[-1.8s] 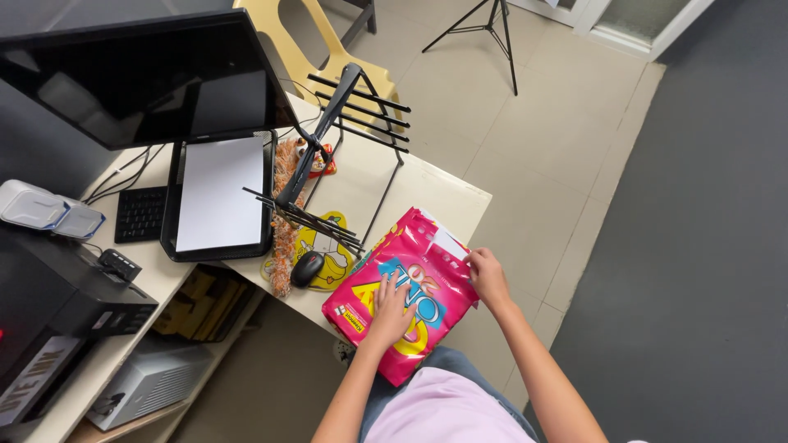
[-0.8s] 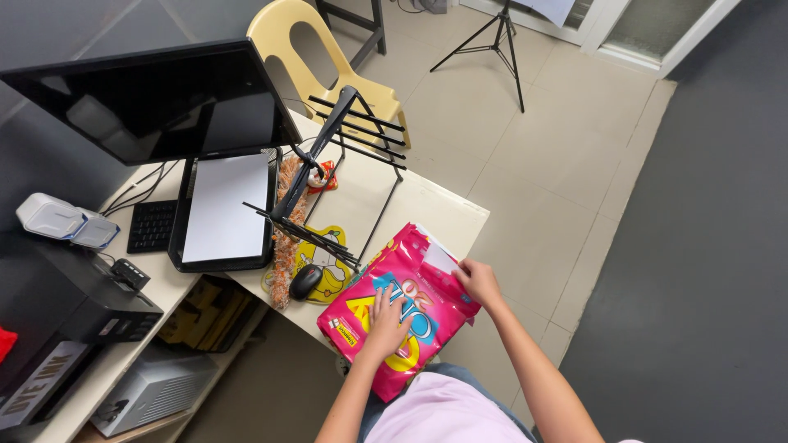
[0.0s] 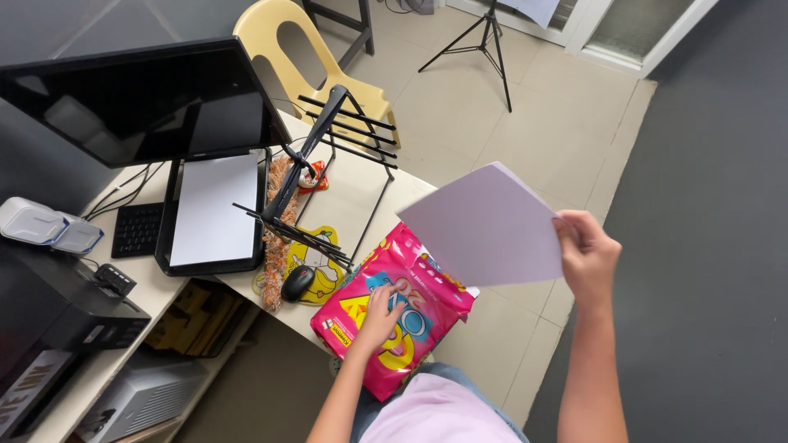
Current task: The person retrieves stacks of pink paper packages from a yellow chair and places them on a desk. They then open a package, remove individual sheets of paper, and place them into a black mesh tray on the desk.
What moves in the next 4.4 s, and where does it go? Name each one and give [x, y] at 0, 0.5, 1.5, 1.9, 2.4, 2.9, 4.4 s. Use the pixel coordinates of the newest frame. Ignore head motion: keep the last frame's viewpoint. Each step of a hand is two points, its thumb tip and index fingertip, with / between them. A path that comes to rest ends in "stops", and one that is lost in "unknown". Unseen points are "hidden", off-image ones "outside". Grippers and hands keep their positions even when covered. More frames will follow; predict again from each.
pink Copy One paper package: [393, 310] [333, 305] [333, 305] [333, 305] [333, 305] [333, 305] [310, 304]
thin bunch of white sheets: [485, 229] [385, 279] [184, 253] [217, 197] [220, 191] [226, 191] [131, 213]
left hand: [403, 306]/[398, 287] [364, 316]/[374, 306] [233, 292]/[238, 284] [259, 245]/[264, 240] [263, 231]/[274, 230] [264, 227]/[274, 225] [358, 320]/[362, 307]
right hand: [558, 220]/[557, 216] [486, 257]/[482, 255] [284, 306]/[284, 276] [286, 298]/[292, 273] [290, 303]/[299, 280] [292, 311]/[301, 289] [423, 277]/[431, 262]

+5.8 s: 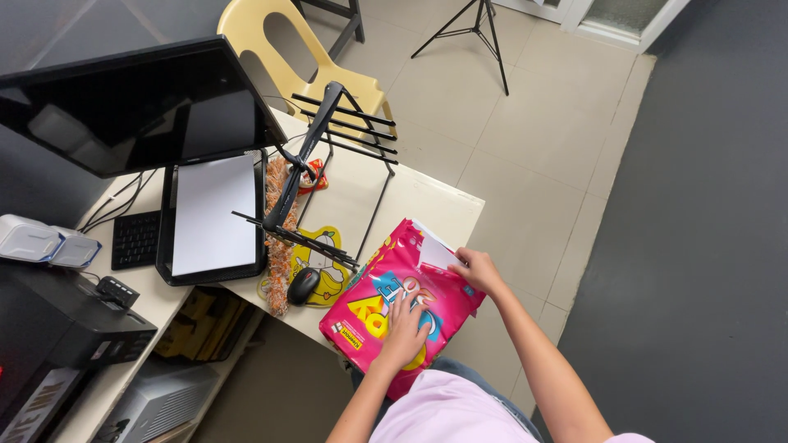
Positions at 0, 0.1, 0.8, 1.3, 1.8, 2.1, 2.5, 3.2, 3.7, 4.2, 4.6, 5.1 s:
pink Copy One paper package: [400, 308] [403, 309] [393, 320] [445, 330] stops
bunch of white sheets: [436, 251] [440, 247] [480, 241] [455, 252] [387, 287] [394, 290] [368, 304] [287, 274] [296, 218] [290, 208] [292, 207] [306, 208]
left hand: [428, 326]/[426, 309] [429, 326]/[427, 310] [418, 325]/[414, 305] [380, 290]/[365, 264] [330, 323]/[327, 313] [350, 319]/[350, 308] [337, 344]/[339, 339] [256, 323]/[265, 316] [277, 261]/[285, 255] [284, 247]/[295, 247] [299, 250]/[309, 255] [293, 255]/[295, 251]
right hand: [451, 268]/[458, 262] [456, 265]/[462, 257] [533, 230]/[536, 226] [548, 238]/[549, 235] [460, 276]/[454, 267] [456, 282]/[445, 277] [444, 313]/[441, 304] [322, 318]/[318, 295] [296, 284]/[305, 264] [304, 263]/[317, 241] [318, 259]/[324, 246] [340, 258]/[344, 247]

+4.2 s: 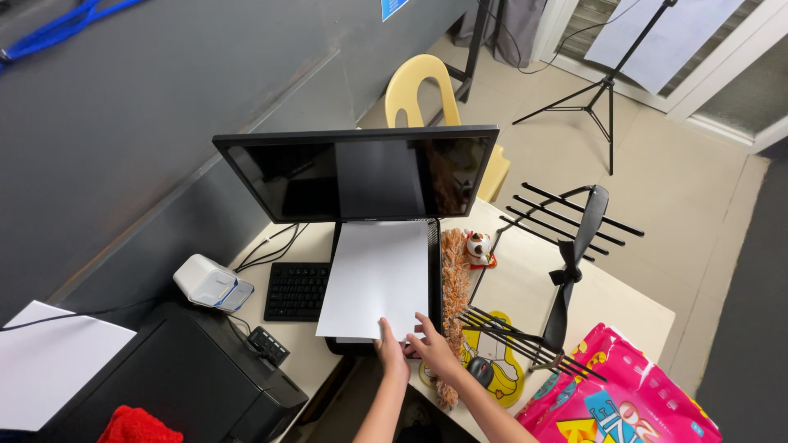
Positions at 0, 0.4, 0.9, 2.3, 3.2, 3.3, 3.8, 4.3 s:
pink Copy One paper package: [619, 396] [619, 396] [619, 396] [494, 416] [513, 415] [513, 414] [513, 415] [505, 413]
bunch of white sheets: [376, 281] [381, 279] [390, 281] [273, 317] stops
bunch of white sheets: hidden hidden hidden hidden [521, 345] [523, 345] [520, 343] [597, 324]
left hand: [381, 319]/[384, 320] [393, 323]/[395, 329] [384, 328]/[380, 325] [505, 424]/[496, 381] [517, 423]/[506, 384] stops
right hand: [408, 336]/[415, 313] [416, 333]/[418, 319] [431, 332]/[431, 321] [531, 373]/[534, 354] [538, 361]/[540, 350] [539, 361]/[542, 350] [535, 357]/[542, 346] [655, 318]/[664, 313]

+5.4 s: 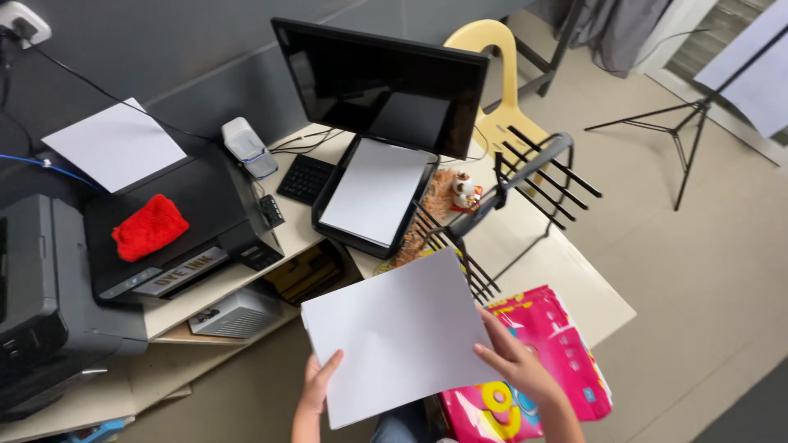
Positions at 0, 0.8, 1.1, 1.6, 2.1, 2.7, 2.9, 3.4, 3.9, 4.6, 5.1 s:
bunch of white sheets: [400, 335] [330, 231] [333, 225] [341, 234] hidden hidden hidden hidden hidden hidden hidden
thick stack of white paper: hidden hidden hidden hidden [339, 255] [338, 267] [335, 269] [337, 280] [333, 269] [318, 214] [331, 216]
left hand: [342, 353]/[345, 346] [303, 273]/[305, 271] [313, 276]/[319, 278] [315, 250]/[303, 233] [310, 256]/[293, 251] [303, 262]/[302, 266] [299, 266]/[305, 270] [307, 290]/[301, 281] [310, 281]/[305, 275] [292, 227]/[301, 220] [293, 223]/[299, 215]
right hand: [478, 347]/[478, 311] [346, 264]/[368, 244] [362, 255]/[377, 236] [357, 261]/[378, 241] [364, 267]/[384, 261] [367, 276]/[385, 278] [365, 271]/[382, 273] [363, 280]/[378, 285] [342, 266]/[357, 250] [335, 240]/[346, 221] [354, 235]/[370, 225]

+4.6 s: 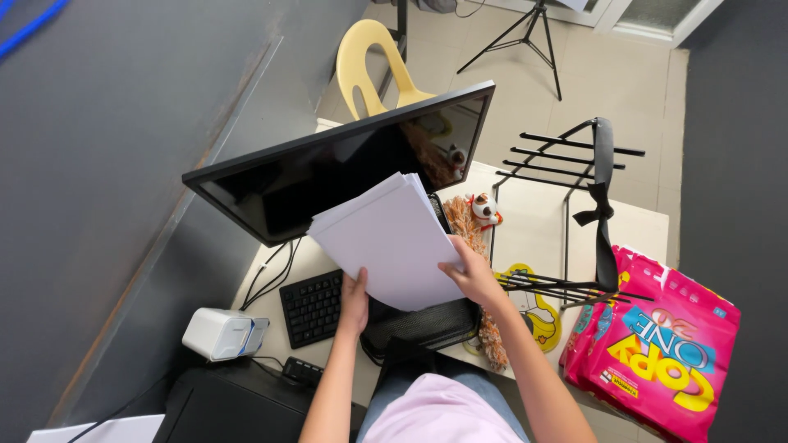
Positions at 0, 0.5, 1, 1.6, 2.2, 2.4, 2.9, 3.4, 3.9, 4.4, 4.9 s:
thick stack of white paper: [392, 242] [403, 238] [408, 245] [408, 247] [407, 249] [412, 251] [397, 249] [397, 261] [397, 279] [393, 304] [494, 259]
left hand: [363, 267]/[362, 253] [365, 262]/[362, 250] [358, 251]/[355, 234] [345, 242]/[348, 232] [379, 261]/[357, 235] [379, 259]/[371, 249] [363, 253]/[345, 237] [367, 269]/[341, 240] [363, 278]/[357, 264] [353, 312]/[346, 297] [436, 269]/[435, 253]
right hand: [437, 265]/[436, 240] [441, 248]/[452, 231] [443, 251]/[459, 227] [466, 231]/[455, 229] [466, 235]/[461, 231] [443, 263]/[460, 231] [442, 247]/[450, 237] [439, 255]/[445, 239] [435, 274]/[436, 262] [453, 317]/[450, 301] [537, 275]/[544, 260]

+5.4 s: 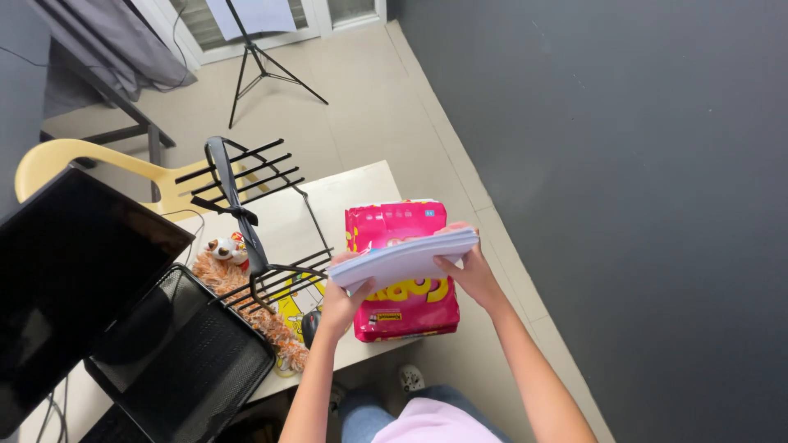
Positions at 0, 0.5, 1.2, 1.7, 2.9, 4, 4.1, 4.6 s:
thick stack of white paper: [404, 258] [408, 261] [419, 257] [411, 264] [405, 276] [398, 275] [402, 271] [403, 257]
left hand: [374, 279]/[360, 259] [385, 275]/[379, 258] [390, 269]/[370, 240] [354, 256]/[344, 241] [348, 261]/[359, 259] [369, 273]/[353, 260] stops
right hand: [436, 260]/[448, 231] [449, 252]/[458, 225] [451, 259]/[465, 235] [442, 262]/[457, 234] [473, 238]/[454, 244] [429, 266]/[432, 258] [433, 263]/[435, 255] [437, 255]/[440, 244]

